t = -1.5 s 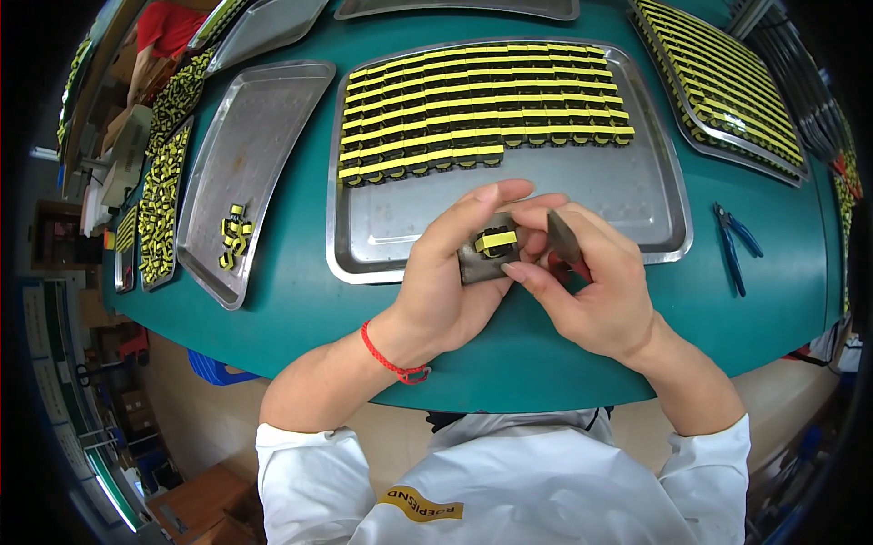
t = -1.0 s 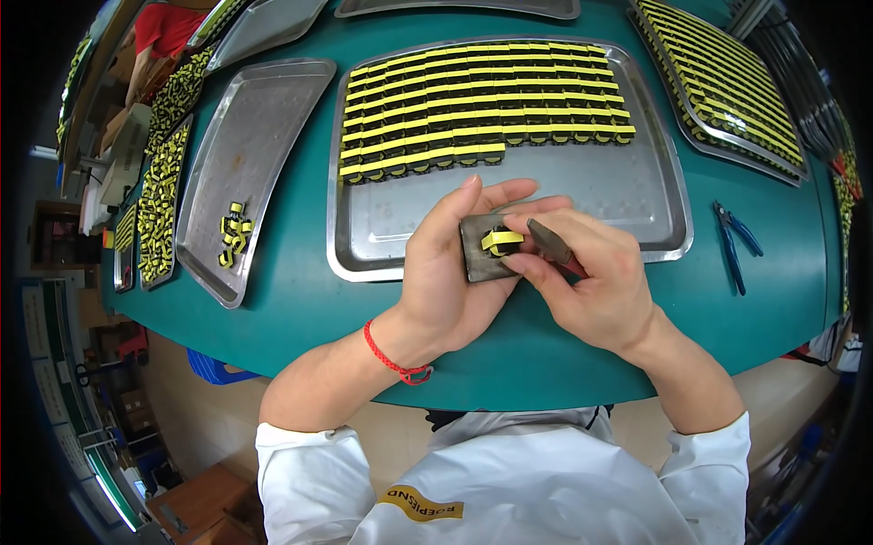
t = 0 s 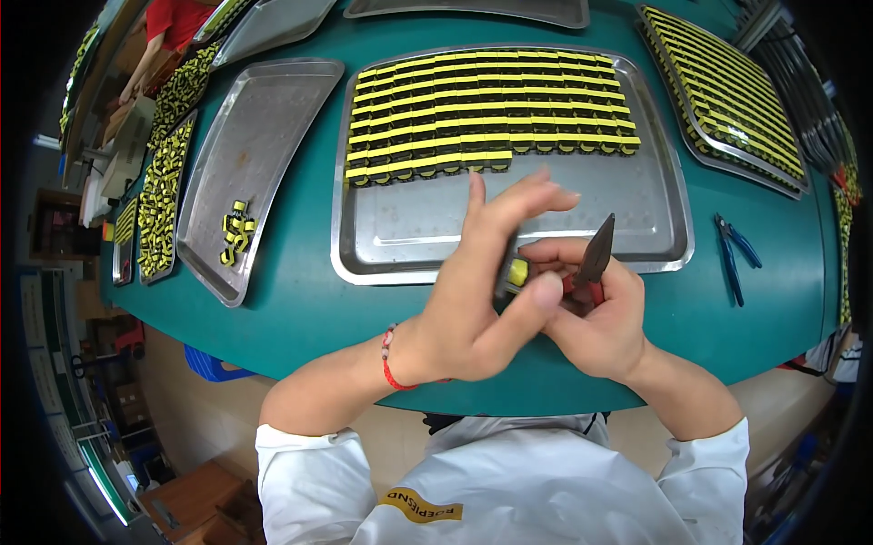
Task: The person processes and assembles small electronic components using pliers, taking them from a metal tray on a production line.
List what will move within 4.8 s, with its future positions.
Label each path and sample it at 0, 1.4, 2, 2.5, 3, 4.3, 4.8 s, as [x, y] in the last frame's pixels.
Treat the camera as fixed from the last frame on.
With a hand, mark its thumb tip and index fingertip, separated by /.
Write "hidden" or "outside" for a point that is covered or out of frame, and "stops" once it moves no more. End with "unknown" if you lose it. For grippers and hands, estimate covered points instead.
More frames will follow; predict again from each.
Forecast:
red-handled pliers: [592, 267] [585, 294] [557, 158] [538, 143] [592, 206] [597, 276] [586, 297]
dark square metal plate: [505, 270] hidden hidden hidden hidden [473, 212] [490, 241]
small yellow-and-black transformer: [520, 274] [539, 264] [540, 168] [518, 157] stops
small yellow-and-black transformer: hidden hidden hidden hidden hidden [519, 186] [539, 223]
left hand: [536, 272]/[548, 188] [500, 174]/[491, 167] [501, 169]/[491, 158] [500, 167]/[492, 156] [432, 123]/[418, 129] [522, 202]/[525, 166] [544, 247]/[540, 189]
right hand: [523, 306]/[525, 255] [523, 286]/[561, 267] [544, 181]/[559, 164] [536, 165]/[549, 156] [554, 222]/[552, 196] [545, 349]/[564, 314] [548, 377]/[557, 345]

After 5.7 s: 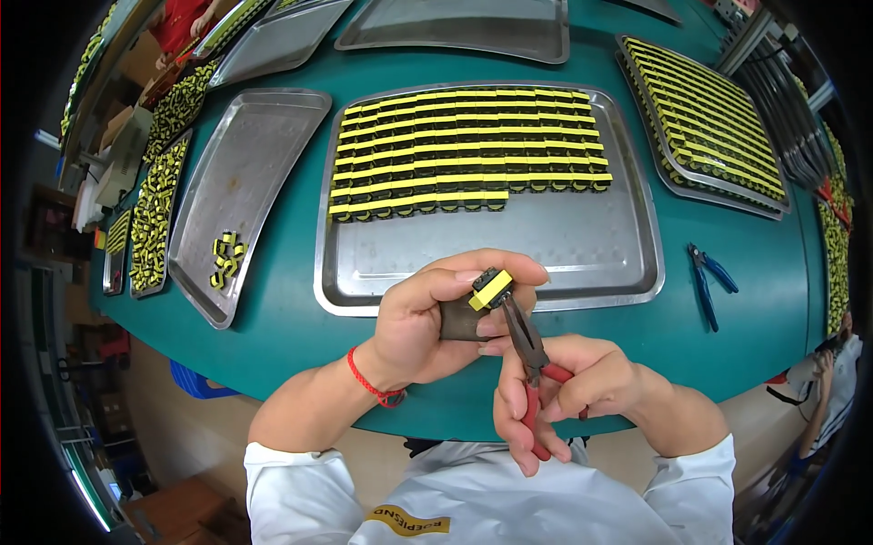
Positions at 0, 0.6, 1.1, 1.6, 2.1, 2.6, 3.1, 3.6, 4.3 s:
red-handled pliers: [533, 362] [537, 345] [532, 338] [530, 345] [527, 341] [525, 348] [526, 348] [488, 312] [421, 250]
dark square metal plate: [465, 319] [467, 317] [469, 316] [466, 321] [467, 321] [460, 322] [463, 330] [441, 300] hidden
small yellow-and-black transformer: [491, 289] [508, 286] [512, 279] [507, 284] [509, 282] [505, 280] [509, 288] [472, 281] hidden
left hand: [464, 268]/[532, 279] [487, 262]/[532, 265] [501, 295]/[514, 254] [484, 293]/[511, 257] [484, 288]/[510, 257] [491, 289]/[509, 256] [488, 292]/[514, 264] [481, 296]/[479, 274] [387, 218]/[409, 207]
right hand: [562, 416]/[510, 410] [550, 401]/[523, 387] [539, 389]/[508, 374] [541, 400]/[514, 388] [537, 396]/[509, 386] [544, 399]/[502, 389] [539, 397]/[513, 389] [488, 321]/[513, 270] [445, 278]/[457, 259]

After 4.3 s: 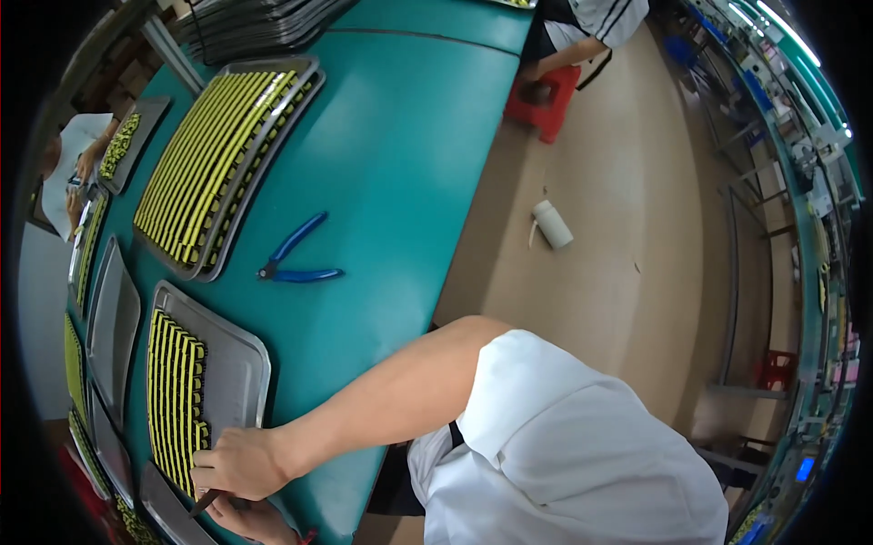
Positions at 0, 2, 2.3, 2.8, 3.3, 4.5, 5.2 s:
red-handled pliers: [207, 500] [246, 457] [247, 452] [241, 453] [231, 454] [233, 453] [235, 472]
dark square metal plate: hidden [226, 496] [226, 494] [249, 483] [239, 474] [223, 499] [217, 502]
small yellow-and-black transformer: hidden [246, 479] [247, 476] [243, 474] [232, 470] [230, 499] [226, 492]
left hand: [209, 488]/[209, 469] [200, 506]/[210, 452] [199, 503]/[212, 447] [209, 467]/[222, 433] [193, 470]/[210, 432] [224, 478]/[184, 468] [233, 495]/[177, 478]
right hand: [230, 492]/[221, 480] [263, 487]/[234, 470] [261, 483]/[235, 464] [252, 481]/[237, 463] [242, 470]/[221, 464] [260, 489]/[228, 471] [246, 489]/[220, 478]

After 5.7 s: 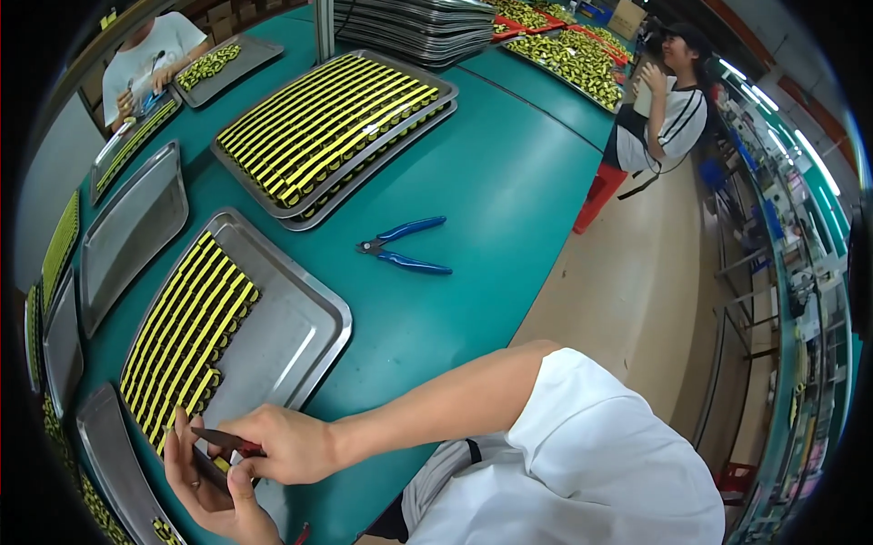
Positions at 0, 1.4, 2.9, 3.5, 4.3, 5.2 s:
red-handled pliers: [235, 444] [265, 392] [290, 460] [275, 413] [281, 449] [273, 443]
dark square metal plate: [210, 469] [231, 442] [217, 464] [205, 458] [231, 470] [236, 467]
small yellow-and-black transformer: [221, 463] hidden [241, 443] [206, 427] [220, 430] [222, 422]
left hand: [229, 463]/[164, 427] [258, 459]/[212, 417] [224, 444]/[230, 429] [227, 435]/[200, 417] [235, 434]/[201, 416] [235, 432]/[210, 411]
right hand: [243, 474]/[220, 450] [265, 444]/[244, 410] [258, 462]/[234, 443] [275, 430]/[226, 413] [330, 477]/[297, 482] [320, 467]/[282, 473]

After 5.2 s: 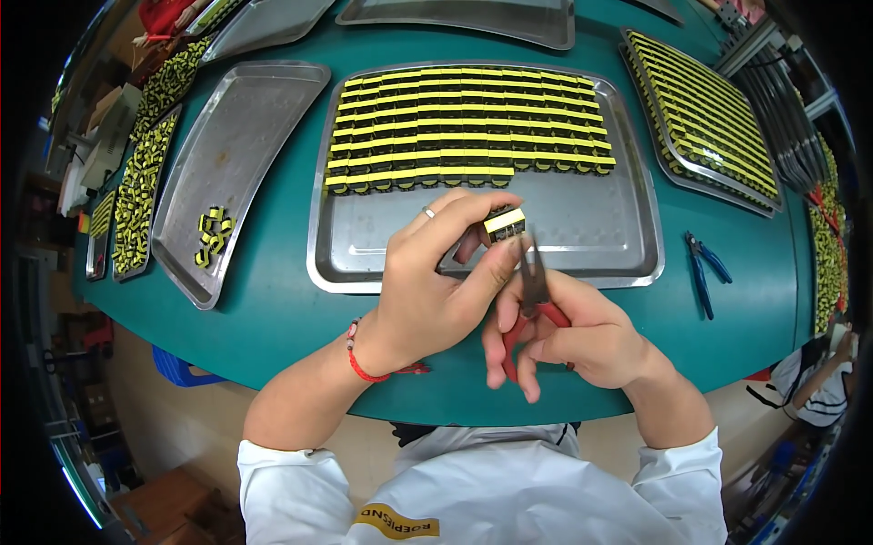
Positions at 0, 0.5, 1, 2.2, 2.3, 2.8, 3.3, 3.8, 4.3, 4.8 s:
red-handled pliers: [533, 294] [573, 291] [563, 304] [564, 309] [563, 307] [558, 266] [546, 274] [588, 256] [581, 282] [529, 281]
dark square metal plate: [466, 273] [470, 275] [466, 261] [496, 261] [495, 260] [486, 271] [487, 269] [464, 245] hidden hidden
small yellow-and-black transformer: [503, 223] [530, 259] [530, 248] [507, 283] [506, 282] [504, 269] [501, 265] [478, 263] [493, 269] [508, 274]
left hand: [500, 244]/[512, 204] [537, 282]/[531, 241] [509, 253]/[527, 233] [452, 241]/[554, 219] [456, 242]/[552, 219] [452, 192]/[547, 206] [446, 190]/[532, 213] [515, 249]/[512, 187] [532, 301]/[557, 205] [496, 266]/[527, 203]
right hand: [547, 356]/[507, 326] [524, 293]/[557, 258] [525, 271]/[546, 230] [502, 309]/[515, 267] [501, 308]/[515, 266] [513, 287]/[518, 242] [521, 281]/[520, 254] [536, 281]/[531, 239] [512, 303]/[513, 258] [486, 299]/[488, 260]

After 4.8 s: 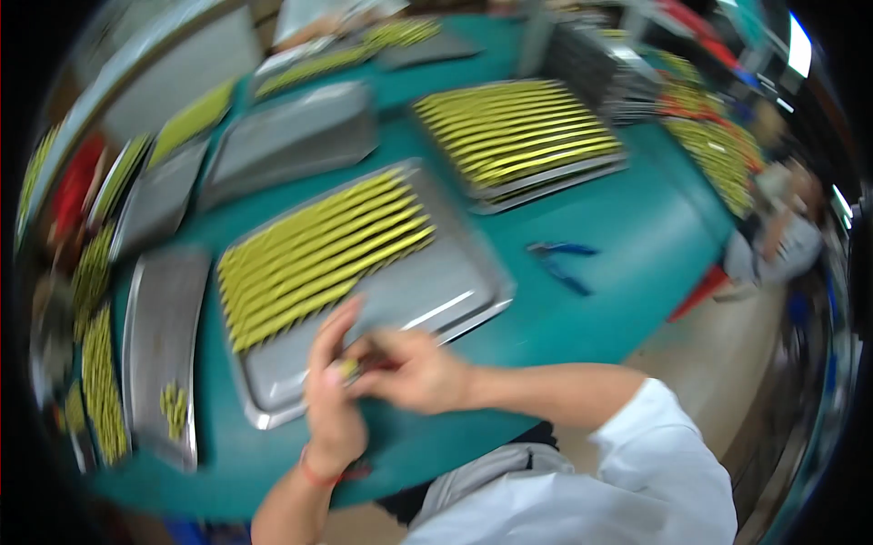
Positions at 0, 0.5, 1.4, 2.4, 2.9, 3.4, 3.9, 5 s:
red-handled pliers: [382, 362] [369, 299] [368, 264] hidden hidden [370, 345] [391, 394] [388, 382]
dark square metal plate: hidden hidden hidden hidden hidden [289, 317] [314, 365] [325, 382]
small yellow-and-black transformer: [349, 368] [353, 335] [360, 290] [354, 286] stops
small yellow-and-black transformer: hidden hidden hidden hidden hidden [285, 281] [330, 337] [343, 349]
left hand: [333, 367]/[346, 312] [266, 310]/[278, 291] [316, 312]/[314, 301] [158, 358]/[154, 362] [170, 370]/[163, 371] [256, 275]/[285, 265] [348, 350]/[329, 313] [345, 363]/[337, 331]
right hand: [356, 390]/[346, 362] [342, 319]/[342, 305] [377, 286]/[382, 272] [710, 383]/[693, 390] [663, 398]/[637, 412] [364, 338]/[365, 360] [421, 431]/[382, 419] [422, 414]/[393, 413]

